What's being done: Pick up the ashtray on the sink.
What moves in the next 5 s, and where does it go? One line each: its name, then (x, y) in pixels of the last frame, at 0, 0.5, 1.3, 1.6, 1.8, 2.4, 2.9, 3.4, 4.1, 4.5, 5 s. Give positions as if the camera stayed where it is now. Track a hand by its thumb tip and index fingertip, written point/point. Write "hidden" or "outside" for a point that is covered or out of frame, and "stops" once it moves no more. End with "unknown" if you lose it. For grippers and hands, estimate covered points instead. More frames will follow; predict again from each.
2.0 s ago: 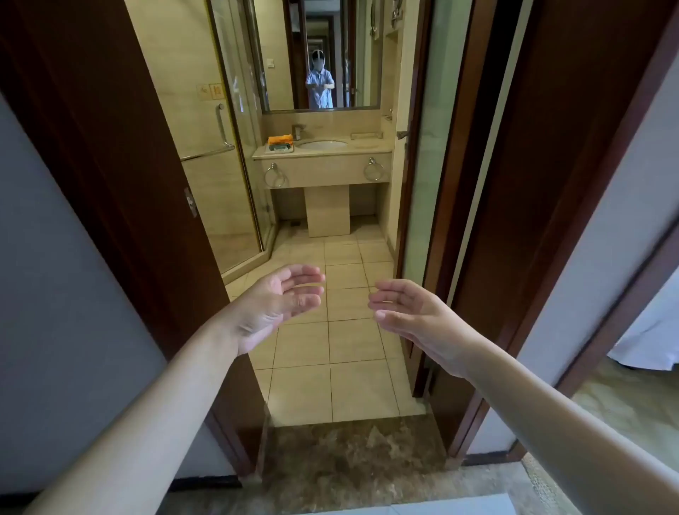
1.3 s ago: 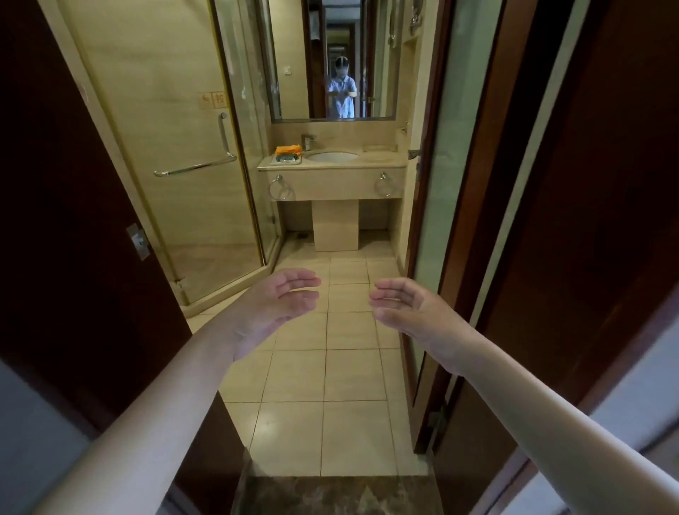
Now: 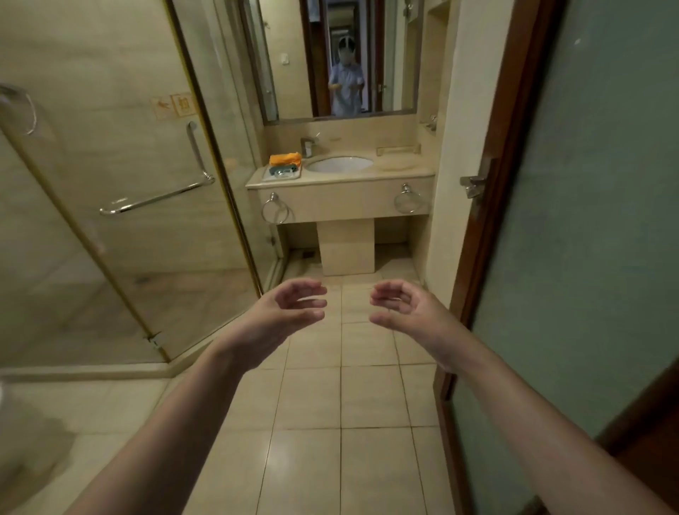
left hand: (330, 319)/(325, 287) (306, 233)/(309, 218) (331, 177)/(332, 166) (322, 171)/(324, 162) (318, 163)/(318, 155) (325, 152)/(325, 147) (309, 155)/(309, 150) (293, 158)/(292, 155) (274, 172)/(275, 171) (274, 175)/(273, 178) (276, 176)/(277, 177)
right hand: (364, 310)/(372, 283) (334, 235)/(340, 220) (343, 182)/(346, 173) (335, 173)/(337, 166) (329, 165)/(331, 158) (333, 155)/(334, 150) (310, 151)/(310, 147) (294, 157)/(293, 152) (296, 169)/(294, 169) (294, 171)/(292, 175) (293, 173)/(290, 174)

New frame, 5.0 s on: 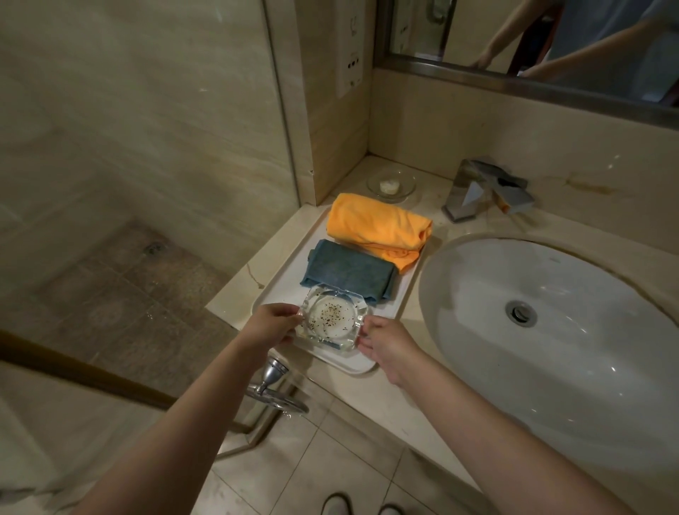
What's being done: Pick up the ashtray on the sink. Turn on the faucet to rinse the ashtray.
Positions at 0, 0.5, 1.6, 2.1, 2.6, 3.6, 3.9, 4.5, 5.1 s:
clear glass ashtray: (333, 316) (333, 313) (432, 312) (513, 328) (554, 334) (533, 297) (519, 282) (505, 276) (508, 283)
left hand: (302, 317)/(306, 315) (303, 317)/(308, 315) (400, 307)/(409, 309) (473, 319)/(487, 320) (518, 325)/(519, 316) (506, 298)/(519, 297) (492, 284)/(510, 283) (478, 282)/(487, 275) (480, 291)/(492, 281)
right hand: (363, 331)/(351, 328) (367, 328)/(354, 315) (469, 339)/(460, 335) (553, 358)/(533, 342) (600, 366)/(585, 343) (579, 302)/(565, 298) (562, 279)/(546, 282) (527, 187)/(529, 184) (519, 183)/(512, 177)

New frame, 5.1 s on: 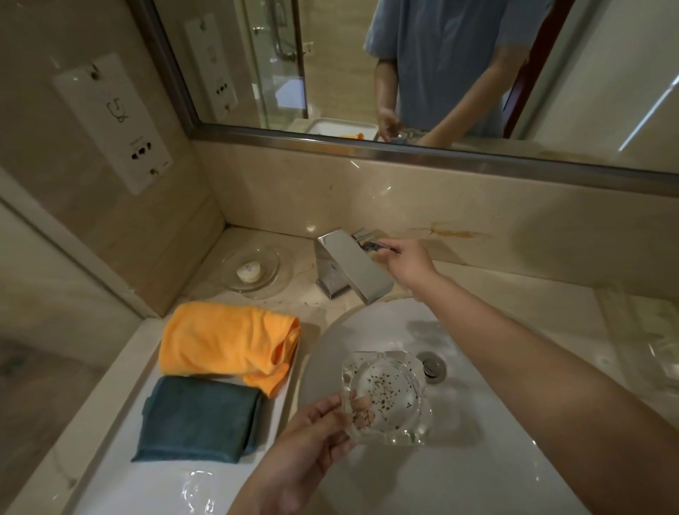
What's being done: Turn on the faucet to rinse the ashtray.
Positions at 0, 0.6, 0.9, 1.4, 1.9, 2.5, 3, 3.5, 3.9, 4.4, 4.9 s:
clear glass ashtray: (385, 396) (391, 394) (395, 395) (393, 391) (388, 385) (382, 381) (391, 369) (416, 367) (402, 356) (397, 351) (402, 348)
left hand: (356, 419)/(366, 401) (363, 413)/(371, 395) (366, 415)/(375, 396) (365, 412)/(377, 396) (361, 404)/(373, 390) (356, 401)/(366, 386) (367, 383)/(377, 370) (395, 365)/(403, 365) (380, 313)/(392, 340) (370, 311)/(389, 339) (387, 327)/(403, 330)
right hand: (381, 249)/(375, 241) (382, 251)/(374, 244) (384, 249)/(376, 242) (385, 248)/(374, 243) (385, 248)/(373, 244) (397, 274)/(401, 264) (420, 337)/(396, 338) (437, 339)/(419, 338) (432, 325)/(417, 321) (425, 320)/(411, 316) (409, 325)/(407, 318)

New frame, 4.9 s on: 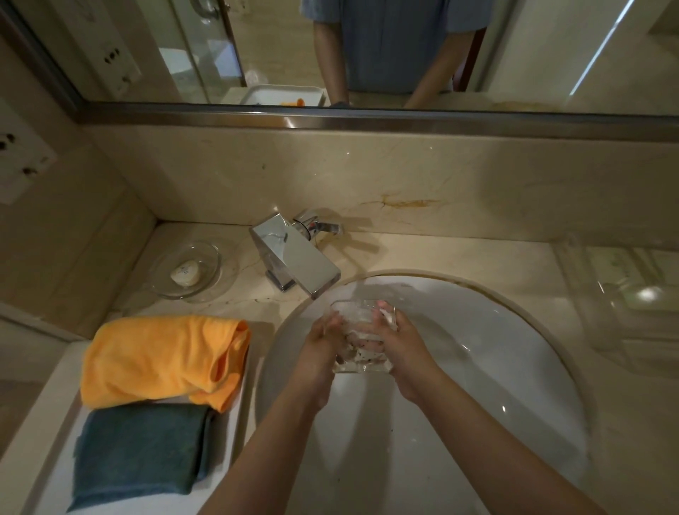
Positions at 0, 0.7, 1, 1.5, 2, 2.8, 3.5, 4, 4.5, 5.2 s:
clear glass ashtray: (362, 336) (355, 336) (355, 338) (352, 340) (355, 339) (349, 337) (344, 336) (346, 330) (354, 335) (359, 325)
left hand: (344, 316)/(361, 317) (332, 311)/(349, 311) (325, 313)/(346, 313) (324, 318)/(344, 317) (324, 321)/(346, 320) (323, 316)/(343, 310) (314, 310)/(330, 309) (313, 302)/(337, 302) (338, 316)/(323, 294) (376, 353)/(377, 322)
right hand: (367, 310)/(366, 302) (364, 310)/(371, 305) (347, 352)/(362, 319) (368, 314)/(379, 282) (339, 382)/(324, 338) (335, 340)/(344, 341) (342, 372)/(339, 359) (348, 326)/(368, 295) (362, 305)/(338, 311) (388, 294)/(354, 308)

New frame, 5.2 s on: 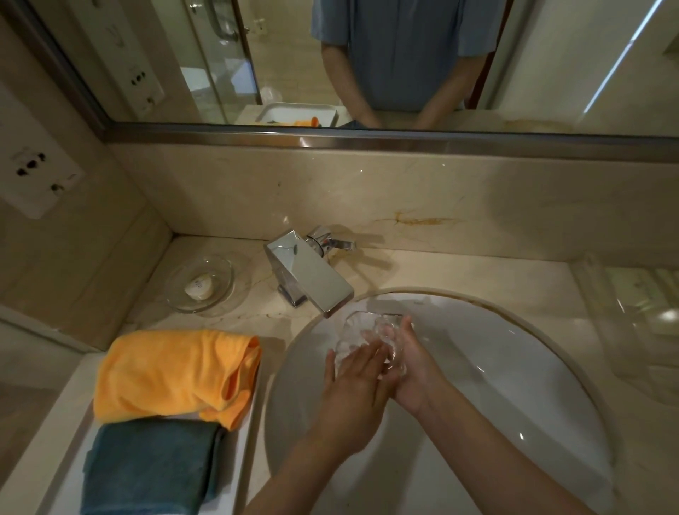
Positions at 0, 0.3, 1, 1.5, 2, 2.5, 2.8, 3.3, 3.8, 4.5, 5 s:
clear glass ashtray: (371, 344) (376, 347) (368, 361) (354, 348) (358, 349) (365, 347) (361, 345) (359, 351) (356, 353) (342, 370) (349, 392)
left hand: (390, 375)/(389, 341) (387, 350)/(374, 323) (349, 316)/(373, 329) (328, 318)/(356, 323) (330, 319)/(354, 321) (336, 318)/(364, 323) (326, 318)/(347, 317) (324, 319)/(361, 322) (323, 320)/(361, 324) (329, 350)/(338, 341) (323, 367)/(328, 363)
right hand: (401, 312)/(365, 325) (379, 333)/(364, 334) (366, 334)/(359, 352) (346, 382)/(333, 345) (339, 367)/(351, 331) (343, 354)/(344, 326) (364, 360)/(367, 328) (383, 325)/(361, 341) (366, 334)/(351, 341) (342, 351)/(341, 342) (340, 372)/(337, 364)

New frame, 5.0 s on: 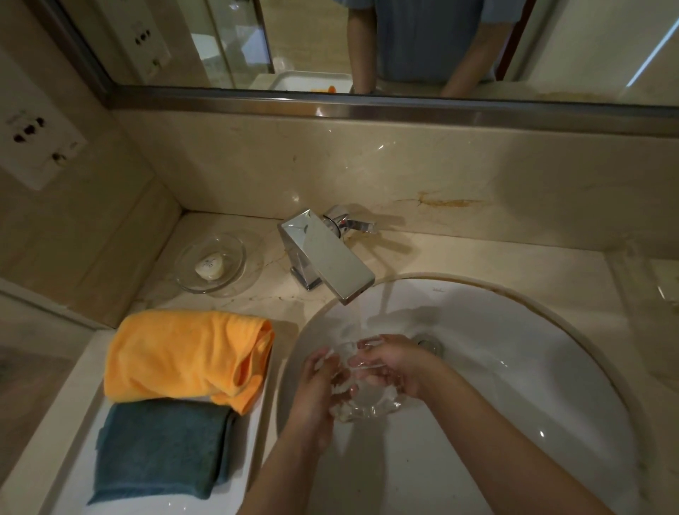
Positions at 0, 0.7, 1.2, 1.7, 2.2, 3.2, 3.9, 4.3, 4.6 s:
clear glass ashtray: (364, 380) (368, 355) (380, 353) (377, 355) (381, 350) (380, 343) (386, 335) (386, 333) (383, 339)
left hand: (338, 353)/(342, 349) (361, 327)/(360, 332) (373, 334)/(382, 328) (364, 335)/(371, 334) (363, 334)/(372, 326) (360, 337)/(382, 319) (376, 337)/(382, 307) (368, 336)/(379, 296) (368, 318)/(373, 310)
right hand: (355, 359)/(351, 351) (362, 330)/(360, 328) (378, 337)/(381, 331) (388, 334)/(387, 329) (387, 348)/(379, 336) (397, 317)/(393, 315) (395, 346)/(400, 337) (383, 348)/(390, 339) (378, 352)/(391, 339)

